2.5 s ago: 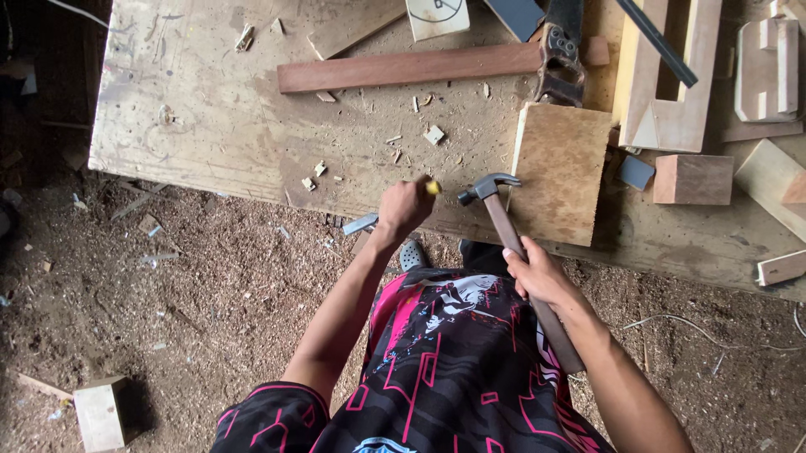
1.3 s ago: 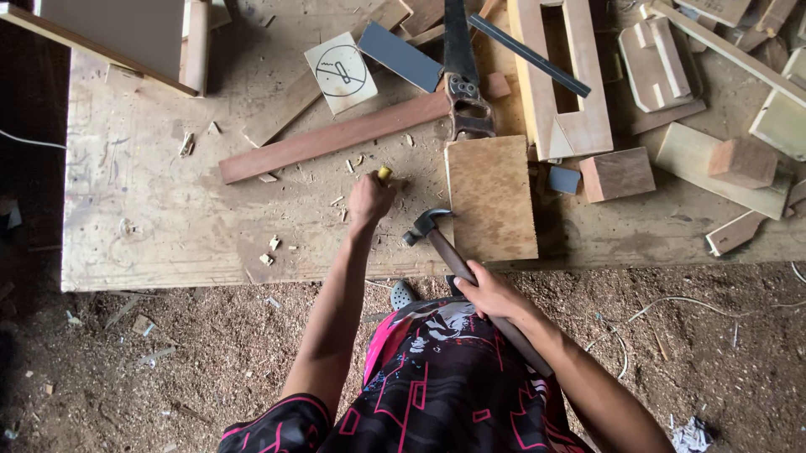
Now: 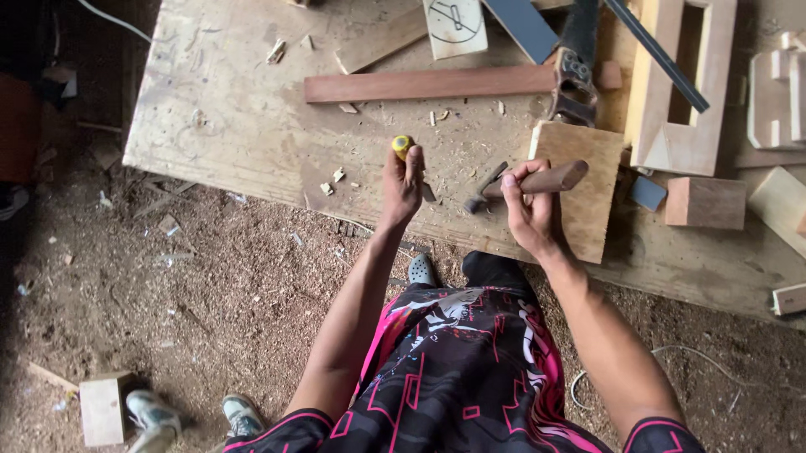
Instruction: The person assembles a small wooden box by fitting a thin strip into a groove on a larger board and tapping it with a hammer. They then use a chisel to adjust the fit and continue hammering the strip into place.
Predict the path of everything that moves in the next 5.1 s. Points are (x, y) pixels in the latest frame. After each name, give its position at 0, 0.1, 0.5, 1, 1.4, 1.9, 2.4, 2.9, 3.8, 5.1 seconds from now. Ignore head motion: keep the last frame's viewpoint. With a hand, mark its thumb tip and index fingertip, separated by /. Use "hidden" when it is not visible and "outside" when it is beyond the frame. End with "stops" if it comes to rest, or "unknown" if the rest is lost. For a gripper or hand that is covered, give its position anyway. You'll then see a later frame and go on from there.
claw hammer with wooden handle: (523, 185) (517, 180) (433, 183) (397, 165) (413, 148) (480, 150) (487, 156) (481, 170) (515, 242) outside
yellow-handled chisel: (413, 170) (413, 168) (389, 172) (364, 207) (363, 201) (366, 199) (363, 199) (373, 186) (380, 200) (524, 164)
left hand: (415, 149)/(419, 150) (415, 145)/(419, 150) (370, 151)/(381, 142) (322, 193)/(333, 186) (327, 182)/(336, 176) (324, 179)/(334, 174) (324, 178)/(335, 173) (348, 163)/(359, 162) (418, 174)/(412, 172) (591, 134)/(565, 137)
right hand: (510, 178)/(516, 177) (500, 171)/(504, 170) (418, 166)/(412, 164) (355, 136)/(368, 146) (382, 97)/(390, 125) (504, 108)/(489, 133) (513, 131)/(495, 145) (508, 150)/(490, 163) (539, 250)/(509, 238) outside/(787, 254)

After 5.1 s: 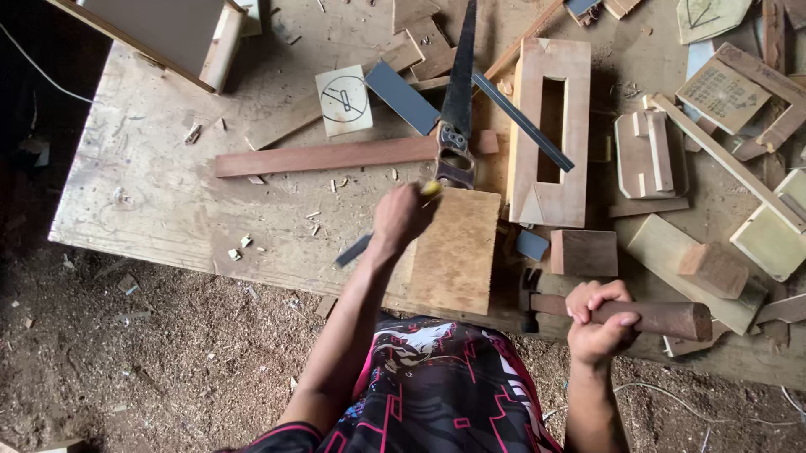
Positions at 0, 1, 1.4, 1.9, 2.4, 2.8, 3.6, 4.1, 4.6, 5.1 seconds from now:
claw hammer with wooden handle: (607, 311) (632, 258) (615, 271) (603, 261) (603, 261) (603, 261) (603, 261) (603, 261) (598, 262) (570, 296)
yellow-handled chisel: (387, 226) (440, 297) (410, 301) (371, 278) (366, 282) (356, 273) (354, 278) (290, 262) (287, 265) (308, 245)
plywood board with attached edge strip: (455, 249) (462, 251) (446, 239) (407, 229) (395, 224) (389, 227) (405, 231) (341, 207) (344, 216) (370, 235)
short pale wooden strip: hidden hidden hidden (400, 216) (392, 226) (381, 229) (382, 221) (458, 235) (418, 239) (418, 239)
left hand: (440, 196)/(424, 199) (493, 284)/(469, 241) (464, 287)/(442, 271) (394, 253)/(394, 267) (381, 264)/(386, 265) (371, 265)/(381, 253) (366, 268)/(370, 260) (296, 231)/(305, 228) (306, 245)/(309, 258) (335, 231)/(332, 240)
right hand: (634, 321)/(594, 304) (668, 239)/(620, 256) (665, 254)/(627, 291) (452, 258)/(450, 260) (401, 240)/(410, 259) (404, 231)/(394, 247) (400, 239)/(410, 247) (468, 244)/(469, 256) (560, 285)/(558, 255) (520, 283)/(540, 274)

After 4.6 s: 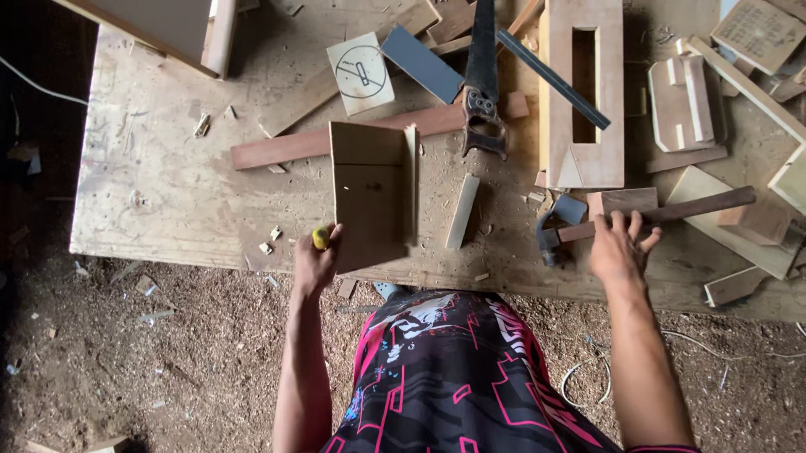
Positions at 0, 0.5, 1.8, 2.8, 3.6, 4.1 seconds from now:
claw hammer with wooden handle: (645, 219) (620, 257) (447, 218) (502, 242) (491, 261) (484, 245)
yellow-handled chisel: (317, 252) (336, 229) (321, 223) stops
plywood board with attached edge strip: (373, 195) (401, 213) (416, 205) (402, 188) stops
left hand: (338, 229)/(341, 242) (365, 212)/(362, 222) (393, 232)/(357, 205) (393, 240)/(401, 219) (405, 245)/(401, 222) (403, 238)/(394, 215)
right hand: (600, 245)/(595, 215) (562, 248)/(580, 237) (437, 208)/(444, 195) (495, 230)/(501, 241) (477, 246)/(482, 248) (465, 236)/(484, 225)

